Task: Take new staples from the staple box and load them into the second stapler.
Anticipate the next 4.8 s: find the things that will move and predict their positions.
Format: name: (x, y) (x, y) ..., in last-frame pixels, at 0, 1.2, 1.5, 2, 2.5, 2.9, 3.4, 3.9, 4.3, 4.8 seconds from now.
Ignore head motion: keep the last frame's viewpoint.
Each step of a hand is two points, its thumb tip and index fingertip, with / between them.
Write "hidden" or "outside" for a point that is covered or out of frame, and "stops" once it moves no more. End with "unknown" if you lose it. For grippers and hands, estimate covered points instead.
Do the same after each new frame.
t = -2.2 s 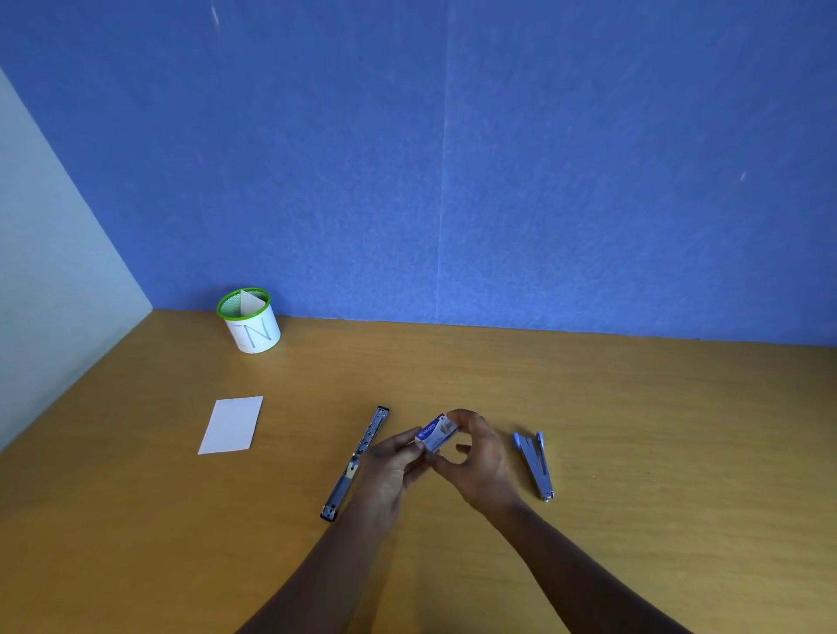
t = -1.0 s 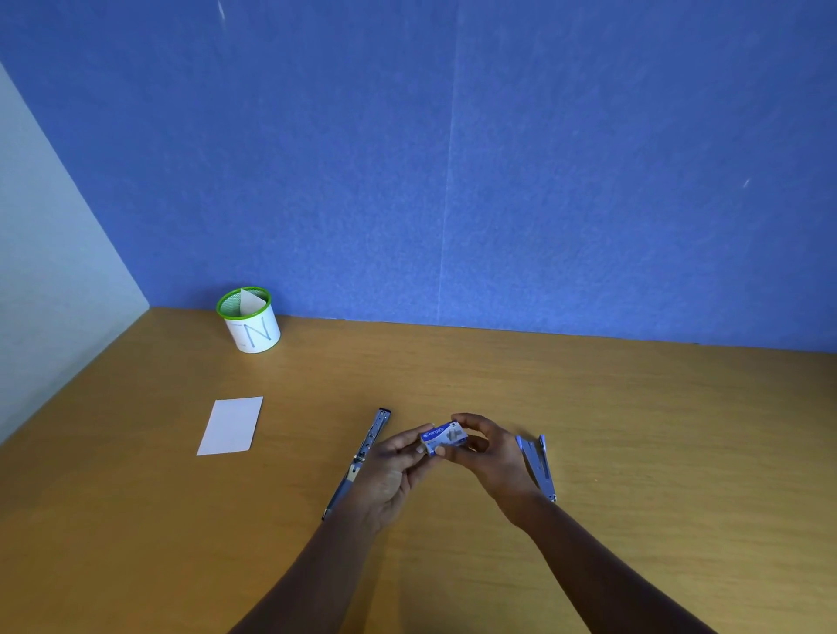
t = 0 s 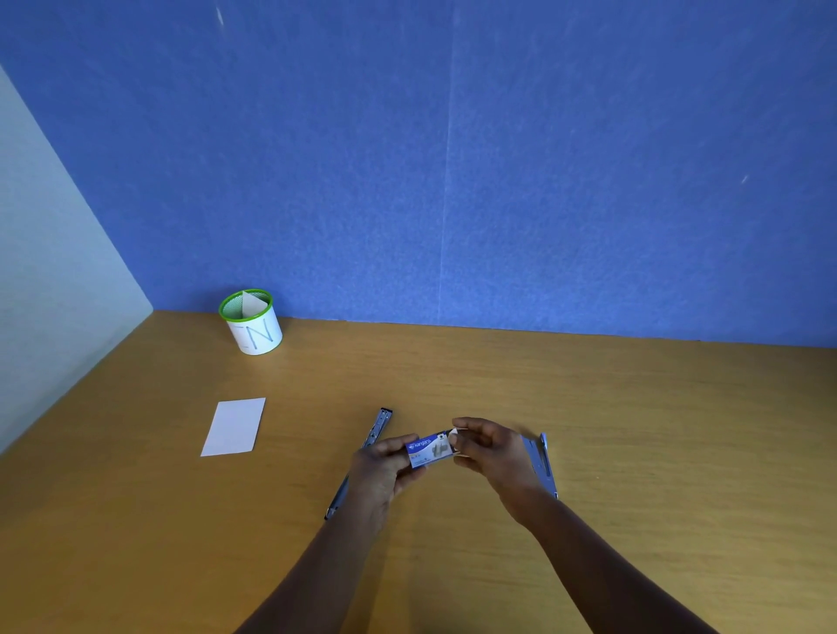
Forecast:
left hand: (417, 455)/(422, 441) (432, 440)/(432, 416) (425, 440)/(423, 418) (415, 443)/(410, 426) (412, 449)/(411, 434) (409, 450)/(410, 435) (416, 449)/(418, 436) (421, 448)/(422, 433) (425, 448)/(424, 435) (416, 443)/(433, 442)
right hand: (451, 438)/(449, 425) (461, 457)/(447, 445) (463, 447)/(455, 436) (458, 442)/(453, 431) (456, 447)/(453, 438) (476, 435)/(475, 439) (461, 439)/(458, 441) (447, 441)/(451, 440) (449, 440)/(450, 442) (421, 452)/(436, 436)

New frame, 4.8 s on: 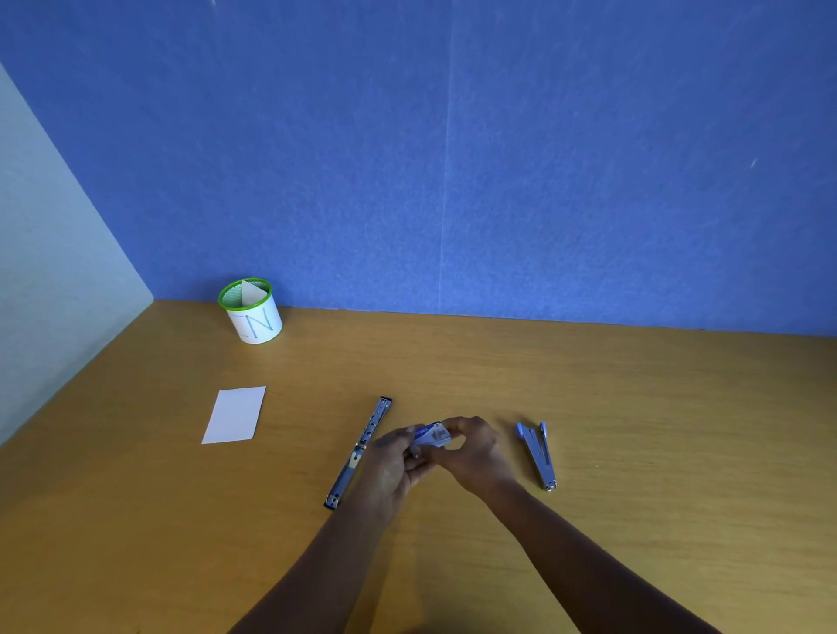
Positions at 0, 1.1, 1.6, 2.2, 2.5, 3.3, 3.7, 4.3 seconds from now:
small blue and white staple box: (432, 435) (519, 381) (543, 370) stops
black and silver stapler: (358, 451) (358, 451) (358, 451) (358, 451) (358, 451) (357, 452) (356, 451) (410, 429)
left hand: (415, 432)/(432, 430) (429, 423)/(435, 426) (431, 420)/(439, 421) (425, 416)/(435, 418) (400, 420)/(411, 422) (370, 472)/(345, 449) (358, 467)/(351, 459) (418, 424)/(412, 419)
right hand: (420, 440)/(435, 424) (506, 386)/(529, 375) (534, 372)/(561, 365) (470, 427)/(468, 420) (468, 447)/(457, 440) (471, 470)/(462, 451) (467, 479)/(457, 477) (423, 424)/(412, 447)

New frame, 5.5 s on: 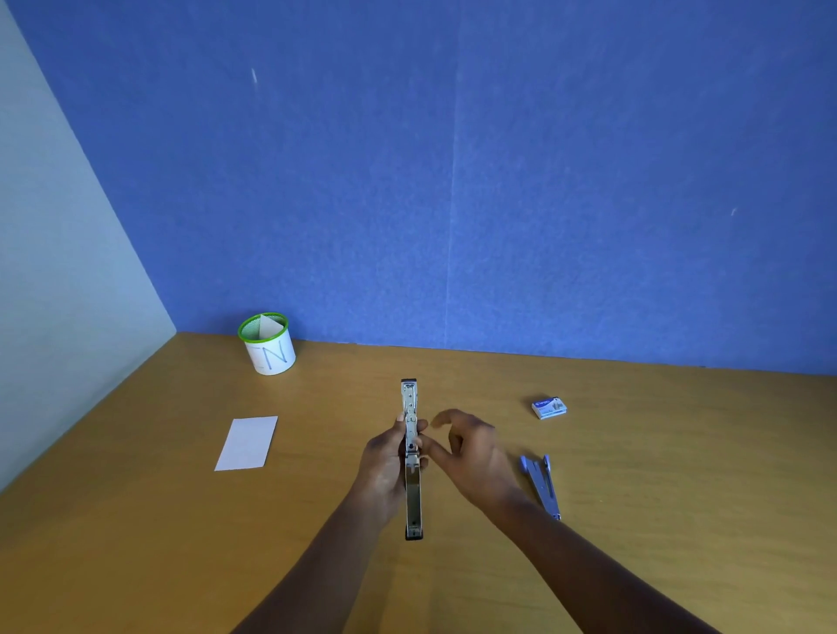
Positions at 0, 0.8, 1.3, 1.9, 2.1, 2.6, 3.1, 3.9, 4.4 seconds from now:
short strip of metal staples: hidden hidden hidden hidden hidden (434, 424) (432, 426) (431, 458) hidden
left hand: (406, 412)/(432, 429) (415, 413)/(431, 429) (420, 413)/(438, 430) (422, 412)/(438, 428) stops
right hand: (420, 432)/(429, 424) (427, 405)/(416, 374) (438, 408)/(424, 381) (432, 420)/(424, 413) (427, 421)/(426, 418) (427, 432)/(434, 419) (428, 430)/(432, 418) (418, 472)/(428, 463) (435, 433)/(430, 447)

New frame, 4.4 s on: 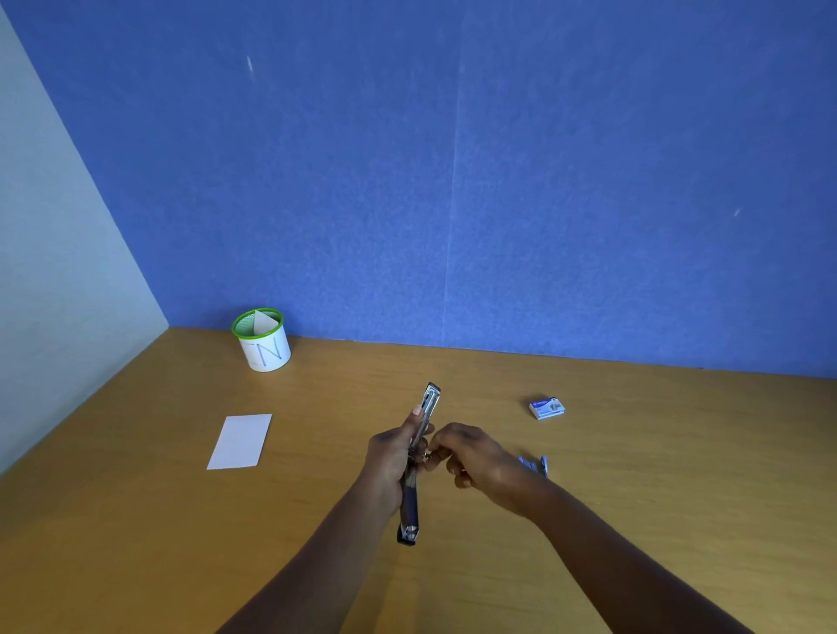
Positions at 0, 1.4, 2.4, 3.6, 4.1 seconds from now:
left hand: (423, 408)/(437, 432) (434, 411)/(441, 442) (433, 422)/(436, 457) (431, 425)/(446, 457) (421, 420)/(431, 454)
right hand: (433, 435)/(428, 450) (438, 436)/(429, 435) (453, 461)/(429, 451) (450, 434)/(441, 429) (428, 448)/(426, 444)

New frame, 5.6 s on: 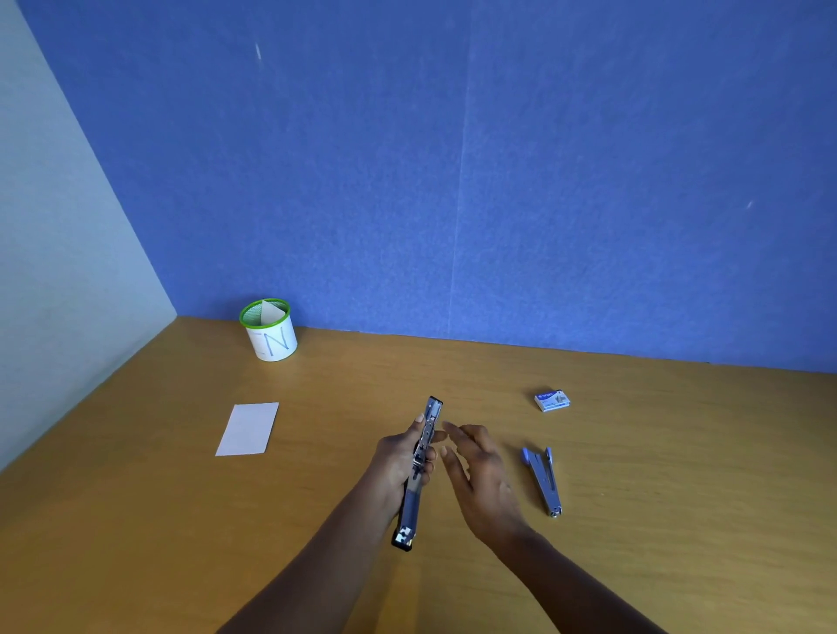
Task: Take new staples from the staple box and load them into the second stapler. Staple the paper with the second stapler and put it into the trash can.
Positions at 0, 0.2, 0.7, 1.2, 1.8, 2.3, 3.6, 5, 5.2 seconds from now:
black and silver stapler: (418, 463) (416, 461) (411, 456) (437, 423) (446, 426) (444, 427) (445, 432) (391, 458) (386, 460)
left hand: (423, 415)/(444, 443) (418, 412)/(444, 438) (402, 411)/(431, 431) (428, 411)/(451, 423) (445, 420)/(471, 429) (423, 400)/(466, 423) (442, 413)/(464, 422) (251, 436)/(191, 437) (257, 438)/(196, 439)
right hand: (438, 444)/(439, 416) (437, 471)/(434, 431) (415, 490)/(407, 453) (428, 439)/(432, 426) (425, 430)/(436, 438) (430, 435)/(427, 454) (431, 437)/(428, 454) (379, 450)/(379, 452) (375, 451)/(376, 452)

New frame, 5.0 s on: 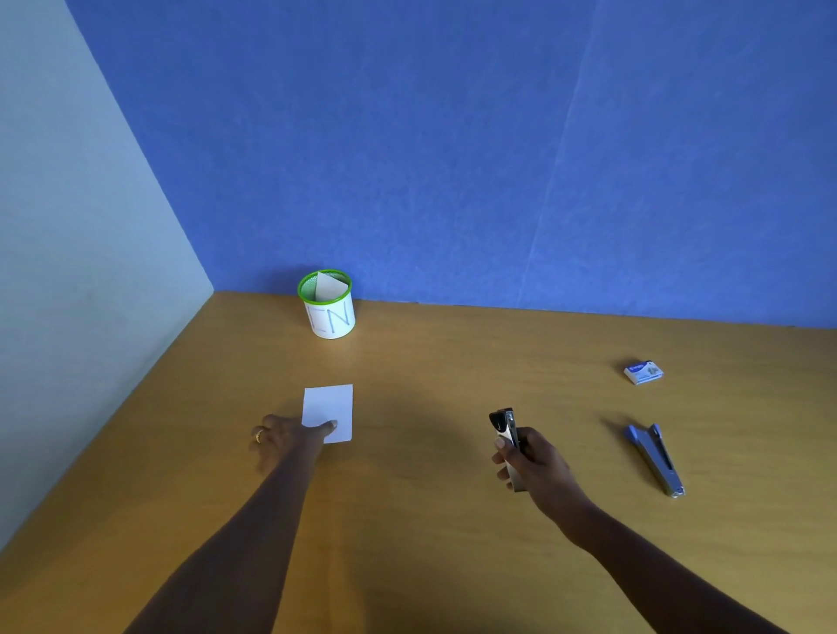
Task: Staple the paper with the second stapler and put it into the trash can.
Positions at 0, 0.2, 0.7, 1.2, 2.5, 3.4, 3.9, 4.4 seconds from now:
black and silver stapler: (510, 446) (507, 449) (512, 450) (541, 450) (629, 417) (640, 413) stops
small white paper sheet: (327, 413) (327, 413) (326, 417) (333, 423) (584, 370) (617, 379) stops
left hand: (334, 422)/(267, 426) (340, 424)/(271, 427) (334, 430)/(284, 427) (338, 445)/(310, 442) (569, 378)/(557, 367) (599, 384)/(592, 370) (662, 378)/(612, 368) (655, 383)/(617, 369)
right hand: (497, 438)/(494, 439) (494, 439)/(493, 441) (498, 443)/(497, 442) (523, 442)/(522, 435) (634, 381)/(582, 385) (621, 380)/(608, 380) (619, 375)/(591, 373) (621, 375)/(600, 376)

